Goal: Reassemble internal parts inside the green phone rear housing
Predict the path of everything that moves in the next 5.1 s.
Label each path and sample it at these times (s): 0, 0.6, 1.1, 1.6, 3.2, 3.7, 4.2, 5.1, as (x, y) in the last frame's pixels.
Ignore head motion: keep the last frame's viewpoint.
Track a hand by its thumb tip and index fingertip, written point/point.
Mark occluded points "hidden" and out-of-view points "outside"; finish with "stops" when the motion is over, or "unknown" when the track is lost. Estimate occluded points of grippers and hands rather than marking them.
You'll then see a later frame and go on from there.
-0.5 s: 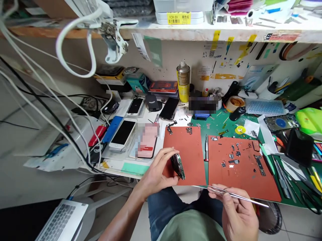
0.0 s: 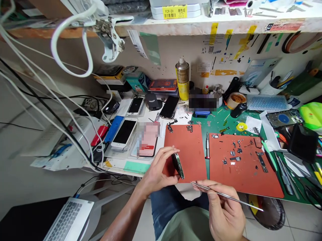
green phone rear housing: (178, 165) (195, 161) (191, 161) (192, 173) hidden hidden (184, 168) (183, 169)
long metal tweezers: (227, 196) (232, 174) (233, 172) hidden (287, 175) (299, 164) (293, 169) hidden
silver screwdriver with red cap: (207, 147) (207, 147) (207, 147) (207, 147) (207, 147) (207, 147) (207, 147) (217, 150)
left hand: (174, 172)/(179, 151) (190, 167)/(196, 145) (189, 169)/(189, 144) (190, 184)/(189, 152) unknown
right hand: (213, 192)/(212, 189) (226, 171)/(225, 170) (230, 169)/(226, 171) (208, 172)/(208, 178) (291, 194)/(283, 183) (310, 180)/(298, 169) (295, 182)/(290, 186) (216, 152)/(218, 154)

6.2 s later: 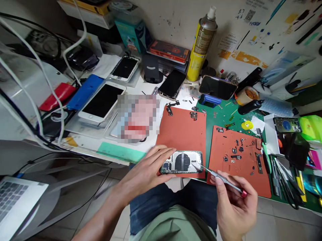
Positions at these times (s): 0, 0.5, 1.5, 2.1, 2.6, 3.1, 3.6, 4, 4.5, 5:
silver screwdriver with red cap: (224, 180) (209, 173) (209, 168) (206, 165) (204, 161) (203, 162) (205, 163) (206, 164) (206, 164) (208, 167)
right hand: (217, 179)/(233, 178) (202, 172)/(214, 174) (203, 167)/(213, 168) (201, 166)/(207, 169) (202, 168)/(205, 169) (200, 168)/(200, 169) (202, 168)/(204, 170) (204, 168)/(205, 172) (203, 167)/(208, 174) (202, 168)/(208, 173)

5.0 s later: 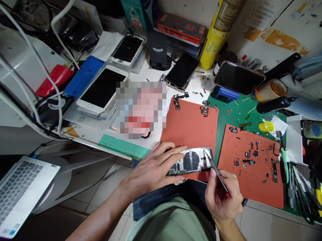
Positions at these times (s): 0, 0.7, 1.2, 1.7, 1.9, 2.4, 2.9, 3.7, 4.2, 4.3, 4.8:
silver screwdriver with red cap: (217, 173) (224, 179) (227, 180) (227, 179) (226, 178) (228, 178) (232, 179) (230, 166) (224, 170) stops
left hand: (181, 176)/(185, 156) (182, 154)/(185, 157) (179, 151)/(183, 156) (206, 132)/(207, 133) (209, 129)/(210, 130) (208, 126)/(210, 130) (210, 127)/(207, 135) (204, 145)/(209, 149) (197, 152)/(201, 148) (196, 158)/(201, 147) (190, 172)/(197, 151)
right hand: (210, 171)/(217, 179) (217, 177)/(226, 189) (218, 177)/(232, 188) (219, 177)/(235, 185) (219, 177)/(234, 184) (222, 178)/(235, 186) (228, 178)/(236, 184) (228, 167)/(238, 170) (217, 171)/(229, 171) (217, 170)/(229, 171) (217, 171)/(231, 173)

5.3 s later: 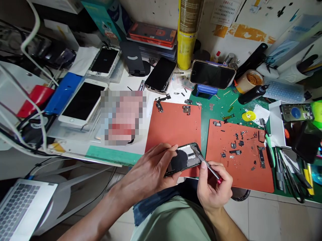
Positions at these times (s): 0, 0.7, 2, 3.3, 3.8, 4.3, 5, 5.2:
silver screwdriver with red cap: (208, 165) (203, 165) (210, 165) (213, 170) (197, 173) (192, 173) (186, 167) (187, 166)
left hand: (176, 167)/(180, 152) (174, 168)/(179, 152) (180, 171)/(180, 159) (172, 133)/(176, 128) (171, 176)/(174, 152) (169, 174)/(172, 153) stops
right hand: (202, 166)/(211, 166) (199, 166)/(202, 169) (208, 167)/(217, 167) (213, 172)/(220, 173) (193, 173)/(198, 178) (188, 172)/(191, 176) (185, 170)/(184, 172) (185, 170)/(186, 172)

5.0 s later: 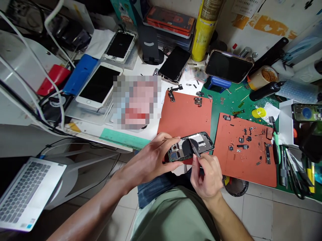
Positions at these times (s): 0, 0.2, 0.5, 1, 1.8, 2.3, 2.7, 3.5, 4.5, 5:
silver screwdriver with red cap: (197, 154) (198, 153) (198, 155) (198, 153) (199, 154) (204, 160) (213, 156) (223, 157) (213, 156) (214, 157)
left hand: (177, 162)/(183, 140) (178, 162)/(183, 139) (177, 162)/(182, 140) (176, 162)/(181, 139) (177, 162)/(181, 139) (181, 161)/(184, 140) (185, 152)/(190, 142) (189, 111)/(191, 113) (188, 164)/(190, 140) (187, 161)/(189, 140)
right hand: (195, 157)/(196, 157) (195, 157)/(198, 157) (194, 158)/(197, 159) (195, 158)/(197, 159) (196, 158)/(199, 160) (198, 161)/(203, 165) (216, 158)/(222, 160) (226, 158)/(231, 161) (208, 157)/(217, 159) (207, 155)/(216, 158)

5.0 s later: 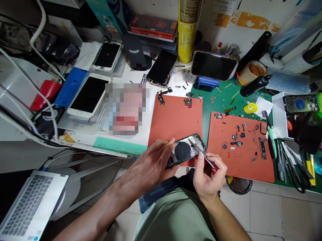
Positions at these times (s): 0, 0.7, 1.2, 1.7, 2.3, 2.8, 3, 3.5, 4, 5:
silver screwdriver with red cap: (205, 157) (204, 157) (202, 156) (200, 155) (200, 154) (201, 155) (201, 154) (202, 154) (211, 154) (214, 154)
left hand: (179, 164)/(179, 142) (178, 164)/(179, 145) (178, 164)/(179, 142) (177, 164)/(178, 147) (176, 163)/(177, 152) (176, 164)/(176, 153) (177, 164)/(175, 154) (178, 165)/(178, 148) (180, 159)/(182, 146) (183, 113)/(184, 116)
right hand: (199, 156)/(207, 158) (199, 157)/(205, 159) (197, 155)/(201, 157) (195, 155)/(198, 155) (196, 156)/(199, 157) (196, 156)/(200, 156) (196, 155)/(200, 157) (196, 155)/(201, 157) (212, 153)/(219, 157) (214, 153)/(221, 156)

